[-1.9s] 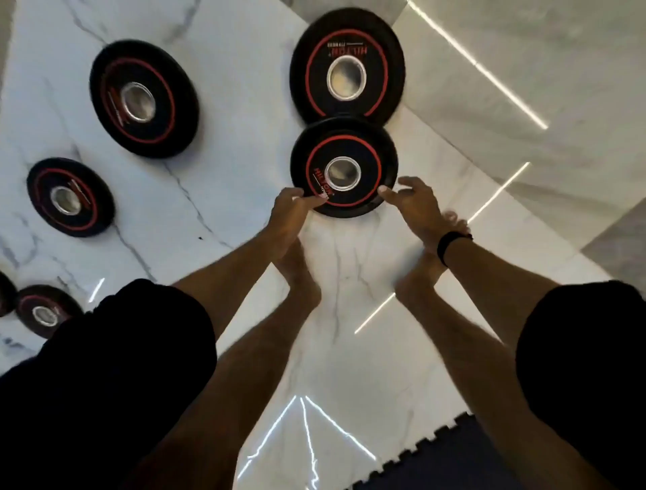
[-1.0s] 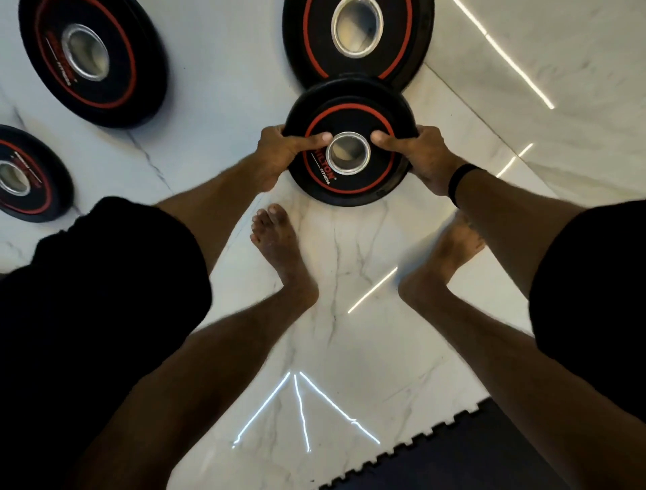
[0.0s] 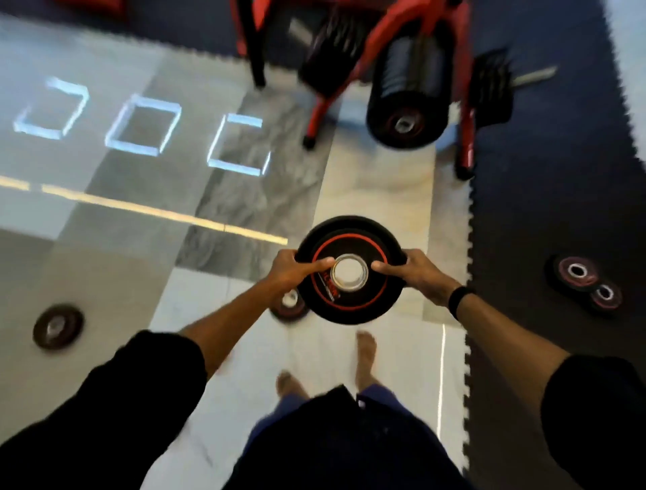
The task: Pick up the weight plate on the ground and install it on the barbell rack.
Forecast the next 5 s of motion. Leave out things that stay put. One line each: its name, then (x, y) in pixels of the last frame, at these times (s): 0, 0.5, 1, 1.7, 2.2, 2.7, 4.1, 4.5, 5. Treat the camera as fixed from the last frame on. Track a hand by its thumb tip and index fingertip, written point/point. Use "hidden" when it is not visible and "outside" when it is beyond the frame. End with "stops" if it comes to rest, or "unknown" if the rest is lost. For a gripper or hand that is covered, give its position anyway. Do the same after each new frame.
black weight plate with red ring: (349, 271) (432, 129) (497, 27) outside outside outside outside stops
left hand: (334, 258)/(324, 258) (413, 106)/(395, 101) (488, 2)/(465, 3) outside outside outside outside outside (321, 6)/(288, 15)
right hand: (375, 262)/(376, 257) (474, 120)/(475, 103) (540, 5)/(532, 1) outside outside (471, 3)/(474, 0) outside outside outside

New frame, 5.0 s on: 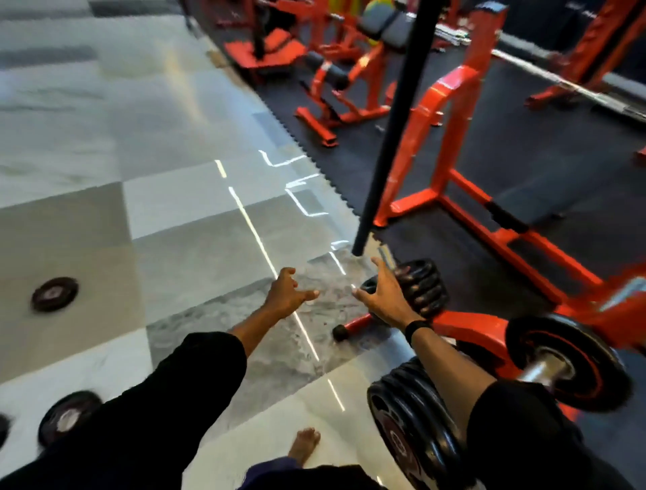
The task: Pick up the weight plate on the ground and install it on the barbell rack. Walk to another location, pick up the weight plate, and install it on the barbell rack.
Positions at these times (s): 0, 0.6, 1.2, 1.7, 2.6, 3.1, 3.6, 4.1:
left hand: (314, 295)/(289, 274) (147, 367)/(114, 369) outside outside outside outside outside (39, 292)/(31, 301)
right hand: (347, 294)/(367, 260) (172, 344)/(175, 301) (7, 301)/(21, 270) outside outside outside outside/(9, 226) (52, 281)/(68, 278)

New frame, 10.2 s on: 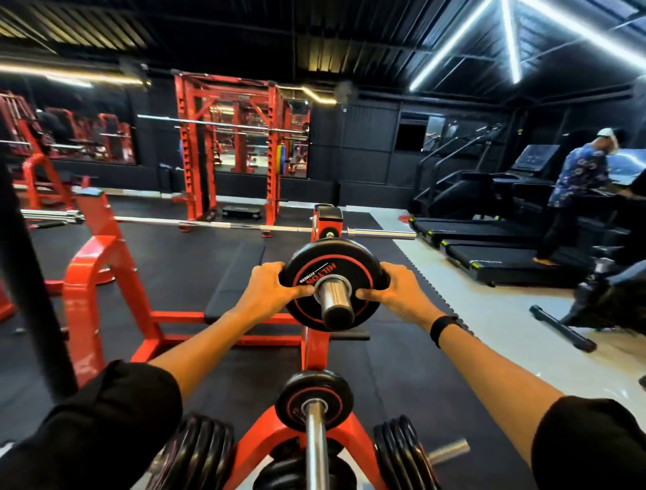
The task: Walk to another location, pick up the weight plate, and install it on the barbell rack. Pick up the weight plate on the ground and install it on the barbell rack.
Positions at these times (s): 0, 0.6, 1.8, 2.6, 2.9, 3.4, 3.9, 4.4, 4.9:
small black weight plate with red ring: (333, 286) (329, 263) hidden hidden hidden hidden hidden hidden hidden
left hand: (315, 289)/(298, 281) (314, 264)/(295, 261) outside outside outside outside outside outside outside
right hand: (355, 294)/(363, 278) (348, 266)/(359, 259) unknown

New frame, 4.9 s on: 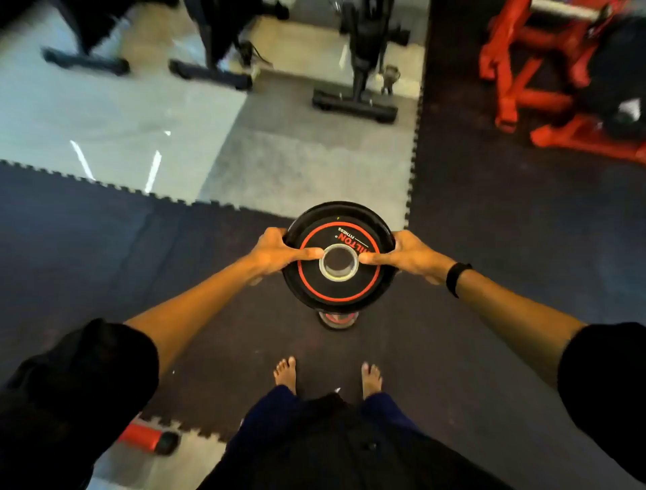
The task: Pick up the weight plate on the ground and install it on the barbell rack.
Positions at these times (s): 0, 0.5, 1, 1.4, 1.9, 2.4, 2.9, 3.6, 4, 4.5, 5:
black weight plate with red ring: (338, 259) (210, 229) hidden hidden hidden outside outside outside outside outside outside
left hand: (324, 253)/(310, 246) (139, 253)/(83, 243) unknown
right hand: (361, 260)/(363, 247) (238, 207)/(211, 148) unknown

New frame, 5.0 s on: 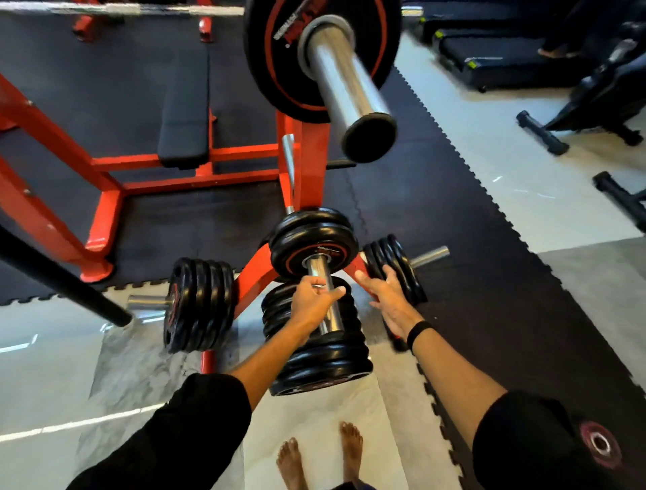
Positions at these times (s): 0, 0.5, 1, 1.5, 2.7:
left hand: (344, 288)/(326, 283) (520, 367)/(493, 349) outside outside outside
right hand: (354, 273)/(381, 265) (537, 365)/(561, 373) outside outside outside

